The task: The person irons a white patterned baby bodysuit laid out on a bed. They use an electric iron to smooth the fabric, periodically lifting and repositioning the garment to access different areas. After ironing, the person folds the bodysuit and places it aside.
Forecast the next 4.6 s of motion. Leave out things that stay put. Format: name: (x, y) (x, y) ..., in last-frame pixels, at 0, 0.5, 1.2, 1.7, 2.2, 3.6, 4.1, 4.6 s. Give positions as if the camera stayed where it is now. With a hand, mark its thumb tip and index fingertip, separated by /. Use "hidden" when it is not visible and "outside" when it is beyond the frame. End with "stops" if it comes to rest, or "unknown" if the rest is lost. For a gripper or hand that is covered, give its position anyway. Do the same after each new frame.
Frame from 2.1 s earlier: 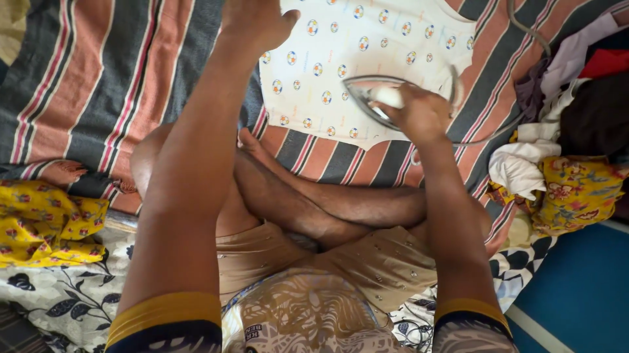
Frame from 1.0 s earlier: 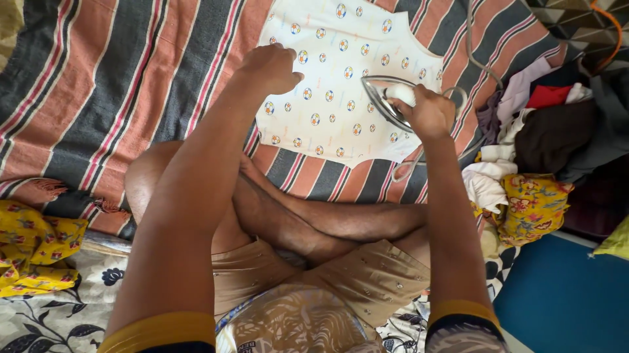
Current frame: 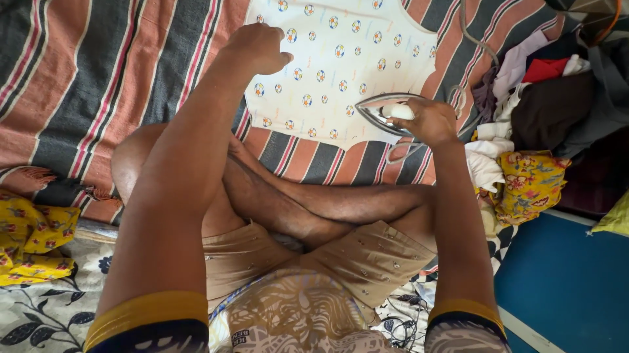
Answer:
electric iron with white handle: (393, 113) (387, 110) (319, 123) (291, 117) (345, 85) (371, 59) (366, 24) (366, 20)
right hand: (390, 121)/(405, 105) (379, 115)/(401, 109) (317, 135)/(331, 121) (286, 126)/(305, 114) (338, 80)/(367, 82) (367, 54)/(393, 56) (363, 18)/(386, 24) (363, 11)/(384, 21)

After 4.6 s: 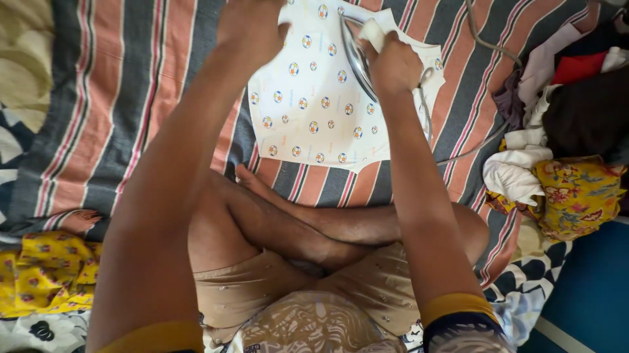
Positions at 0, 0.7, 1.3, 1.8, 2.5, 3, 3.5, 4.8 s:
electric iron with white handle: (367, 51) (351, 101) (306, 39) (283, 72) (338, 135) (360, 115) (317, 108) (384, 70)
right hand: (362, 43)/(386, 49) (344, 100)/(372, 94) (298, 29)/(324, 30) (269, 73)/(297, 61) (331, 139)/(353, 130) (349, 116)/(376, 115) (308, 109)/(335, 107) (374, 59)/(401, 67)

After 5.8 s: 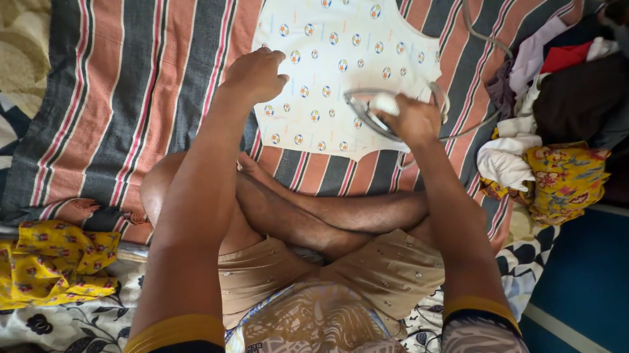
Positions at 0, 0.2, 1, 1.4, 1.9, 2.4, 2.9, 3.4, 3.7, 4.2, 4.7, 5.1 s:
electric iron with white handle: (383, 111) (392, 95) (364, 128) (357, 131) (317, 117) (308, 139) (337, 93) (334, 30) (354, 26) (374, 45) (398, 92) (394, 122)
left hand: (284, 78)/(279, 55) (284, 78)/(280, 55) (286, 77)/(281, 53) (284, 76)/(280, 53) (281, 73)/(275, 50) (280, 75)/(274, 53) (279, 78)/(273, 59) (278, 91)/(274, 78) (279, 93)/(274, 79) (278, 93)/(274, 80) (277, 96)/(275, 77) (275, 98)/(271, 76)
right hand: (375, 112)/(398, 106) (383, 94)/(409, 95) (356, 143)/(371, 125) (352, 148)/(361, 127) (307, 119)/(334, 114) (301, 153)/(324, 137) (329, 91)/(357, 88) (331, 19)/(357, 26) (351, 10)/(376, 19) (372, 32)/(393, 44) (394, 85)/(417, 90) (390, 125)/(406, 114)

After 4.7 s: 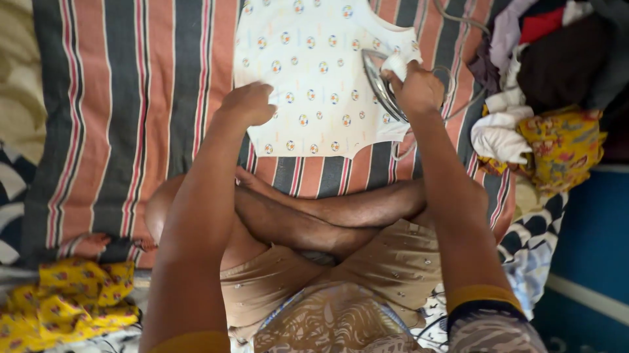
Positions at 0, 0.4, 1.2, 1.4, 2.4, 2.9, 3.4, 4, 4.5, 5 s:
electric iron with white handle: (390, 80) (391, 110) (417, 71) (409, 71) hidden hidden (425, 75) (394, 74) (376, 38) (380, 52)
left hand: (273, 108)/(268, 90) (271, 110)/(264, 90) (271, 111)/(263, 90) (269, 111)/(261, 90) (272, 111)/(265, 91) (272, 114)/(264, 93) (274, 113)/(266, 93) (278, 114)/(271, 93) (283, 115)/(278, 95) (284, 111)/(279, 92)
right hand: (384, 74)/(409, 74) (387, 115)/(402, 101) (413, 67)/(437, 63) (407, 66)/(429, 56) unknown

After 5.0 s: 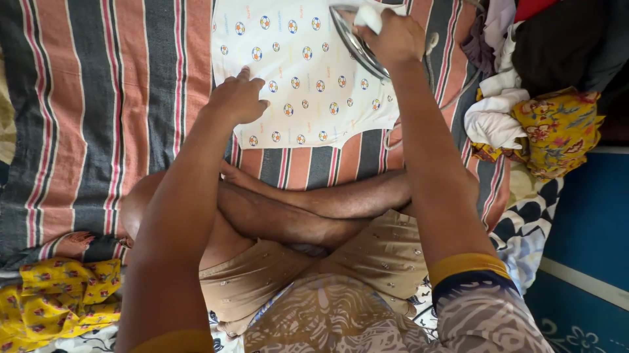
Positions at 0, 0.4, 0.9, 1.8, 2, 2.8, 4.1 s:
electric iron with white handle: (366, 35) (376, 87) (377, 107) (354, 110) (344, 127) (313, 115) (345, 85)
left hand: (265, 104)/(260, 83) (266, 103)/(261, 82) (266, 101)/(258, 80) (267, 98)/(259, 77) (267, 98)/(260, 77) (261, 92)/(251, 77) (238, 88)/(237, 81)
right hand: (358, 28)/(383, 22) (370, 93)/(391, 78) (370, 114)/(389, 98) (345, 123)/(361, 104) (342, 141)/(353, 120) (304, 125)/(326, 109) (335, 87)/(363, 80)

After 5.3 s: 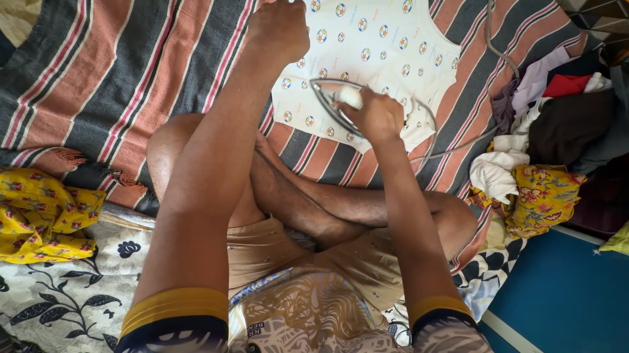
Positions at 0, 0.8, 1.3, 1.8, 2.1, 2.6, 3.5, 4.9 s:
electric iron with white handle: (345, 104) (355, 49) (328, 93) (329, 79) (344, 43) (321, 77) (396, 67) (438, 48)
right hand: (335, 105)/(363, 102) (348, 44)/(374, 49) (318, 98)/(342, 88) (319, 79)/(347, 74) (335, 38)/(364, 37) (312, 82)/(337, 73) (390, 62)/(413, 69) (432, 49)/(444, 48)

